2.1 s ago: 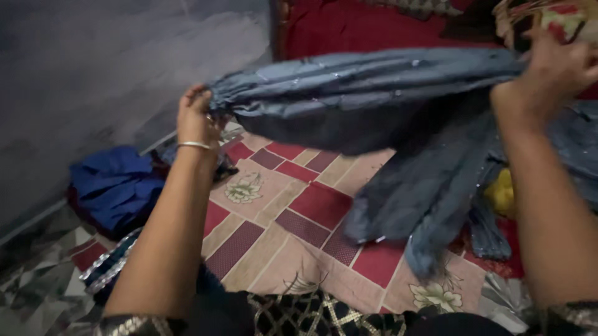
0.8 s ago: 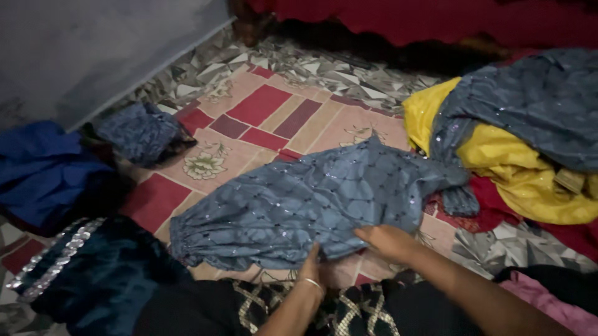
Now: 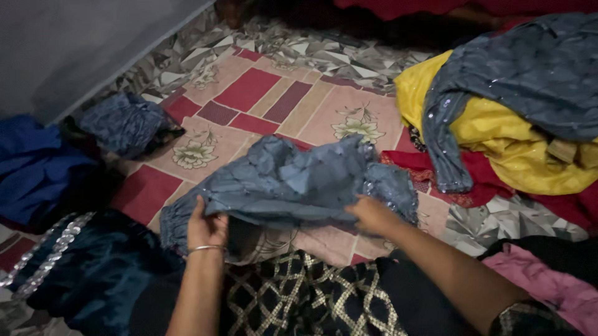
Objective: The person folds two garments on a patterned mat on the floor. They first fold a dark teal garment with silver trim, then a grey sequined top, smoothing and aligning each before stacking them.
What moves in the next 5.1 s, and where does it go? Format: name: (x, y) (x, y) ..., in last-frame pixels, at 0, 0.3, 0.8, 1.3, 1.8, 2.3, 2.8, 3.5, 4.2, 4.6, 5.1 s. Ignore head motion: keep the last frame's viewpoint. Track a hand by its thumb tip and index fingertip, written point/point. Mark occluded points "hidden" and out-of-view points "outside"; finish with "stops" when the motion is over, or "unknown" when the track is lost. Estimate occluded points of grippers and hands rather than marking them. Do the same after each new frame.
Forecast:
grey-blue sequined trousers: (285, 187) (281, 192) (276, 183) (272, 188) (276, 186) (282, 191) stops
left hand: (199, 197)/(205, 194) (180, 206)/(189, 201) (189, 230)/(196, 225) (185, 227)/(192, 223) (183, 227)/(191, 222) (187, 226)/(196, 222) stops
right hand: (358, 226)/(347, 212) (373, 207)/(370, 195) (355, 143)/(348, 133) (364, 179)/(366, 189) (387, 153)/(377, 151) (378, 214)/(374, 214) (379, 199)/(379, 207) (372, 196)/(375, 202) (389, 200)/(391, 201) (387, 188)/(385, 190) (382, 192)/(379, 197)

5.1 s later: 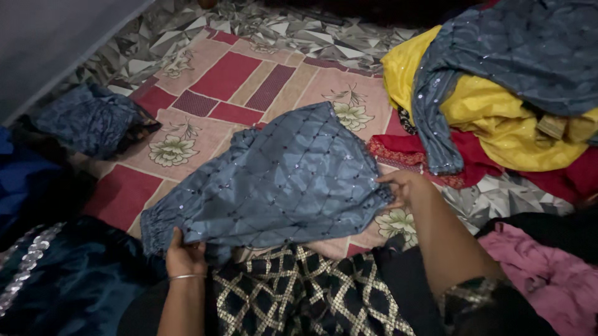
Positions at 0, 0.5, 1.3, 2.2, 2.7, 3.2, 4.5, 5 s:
grey-blue sequined trousers: (273, 184) (278, 186) (296, 182) (278, 159) (271, 176) (284, 186) (256, 155) (286, 173)
left hand: (176, 229)/(184, 223) (176, 227)/(185, 222) (212, 200)/(221, 196) (179, 207)/(189, 200) (238, 217)/(242, 219) (228, 235)/(228, 232) (288, 189)/(274, 155) (325, 208)/(329, 188)
right hand: (378, 181)/(374, 186) (389, 203)/(393, 203) (432, 174)/(420, 178) (428, 175)/(420, 175) (411, 190)/(409, 195) (459, 194)/(455, 192) (376, 155)/(404, 147) (422, 181)/(431, 180)

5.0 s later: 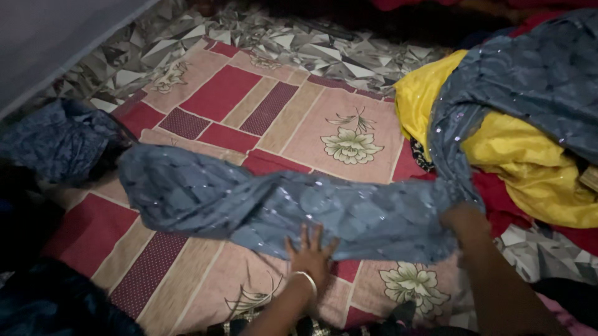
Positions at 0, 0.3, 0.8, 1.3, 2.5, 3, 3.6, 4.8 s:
grey-blue sequined trousers: (285, 211) (282, 217) (284, 216) (302, 213) (303, 212) (274, 205) (274, 203) (284, 210)
left hand: (329, 262)/(335, 236) (298, 237)/(288, 212) (210, 216)/(203, 197) (226, 233)/(194, 214) (165, 203)/(167, 176) (152, 229)/(151, 203) (140, 174)/(136, 154) (170, 205)/(159, 182)
right hand: (438, 223)/(449, 220) (436, 235)/(442, 233) (446, 227)/(447, 227) (234, 228)/(214, 208) (241, 205)/(233, 200) (192, 212)/(184, 198) (199, 176)/(207, 176) (194, 197)/(201, 178)

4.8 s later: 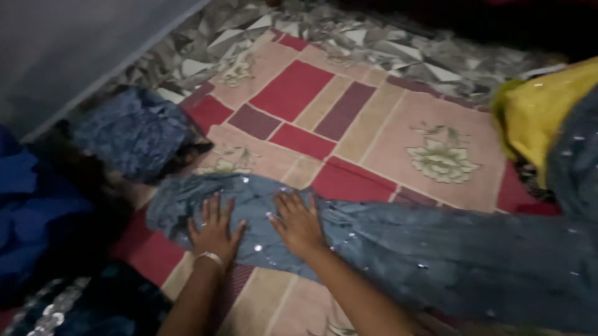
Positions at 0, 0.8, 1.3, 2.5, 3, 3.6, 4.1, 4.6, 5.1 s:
grey-blue sequined trousers: (374, 247) (326, 248) (346, 257) (322, 248) (297, 244) (330, 258) (323, 262) (327, 251) (301, 259)
left hand: (244, 224)/(232, 197) (419, 283)/(418, 241) (495, 309)/(488, 250) (435, 255)/(451, 258) (442, 280)/(404, 248) (476, 326)/(463, 276) (481, 330)/(459, 278) outside/(471, 298) outside/(466, 307)
right hand: (272, 219)/(278, 196) (470, 253)/(468, 230) (517, 252)/(539, 228) (448, 283)/(460, 252) (480, 290)/(480, 270) (498, 294)/(522, 273) (495, 316)/(486, 274) (480, 314)/(484, 270) (487, 316)/(509, 278)

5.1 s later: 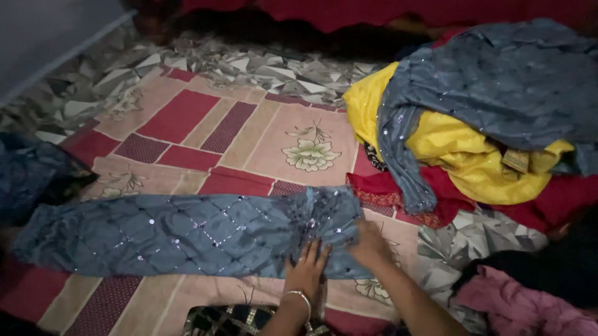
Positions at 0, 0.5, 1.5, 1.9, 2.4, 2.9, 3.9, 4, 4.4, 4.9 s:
grey-blue sequined trousers: (196, 235) (207, 239) (202, 230) (205, 230) (205, 230) (207, 226) (262, 234) (278, 239) (237, 235) (230, 229)
left hand: (319, 275)/(327, 244) (308, 283)/(312, 251) (307, 233)/(298, 230) (304, 235)/(294, 232) (303, 228)/(301, 230) (337, 276)/(342, 237) (378, 251)/(362, 219) (388, 255)/(371, 222) (311, 209)/(320, 211) (301, 227)/(276, 205)
right hand: (346, 248)/(358, 218) (366, 258)/(368, 244) (339, 228)/(337, 224) (356, 211)/(353, 213) (358, 207)/(358, 204) (370, 201)/(371, 200) (407, 228)/(404, 228) (413, 226)/(411, 228) (345, 218)/(356, 209) (328, 223)/(322, 215)

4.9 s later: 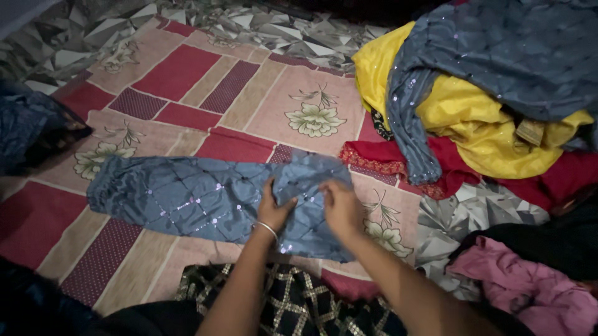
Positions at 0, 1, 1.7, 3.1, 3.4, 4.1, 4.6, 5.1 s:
grey-blue sequined trousers: (224, 200) (224, 202) (222, 201) (302, 212) (282, 213) (280, 216) (273, 212) (276, 210)
left hand: (298, 200)/(272, 176) (303, 199)/(263, 186) (336, 234)/(340, 206) (382, 209)/(363, 182) (318, 185)/(336, 185) (272, 208)/(267, 188) (308, 216)/(266, 187) (308, 216)/(262, 188)
right hand: (326, 195)/(320, 187) (283, 160)/(290, 158) (359, 161)/(355, 160) (392, 193)/(391, 193) (345, 190)/(353, 192) (327, 185)/(326, 174) (276, 185)/(281, 170) (284, 162)/(291, 160)

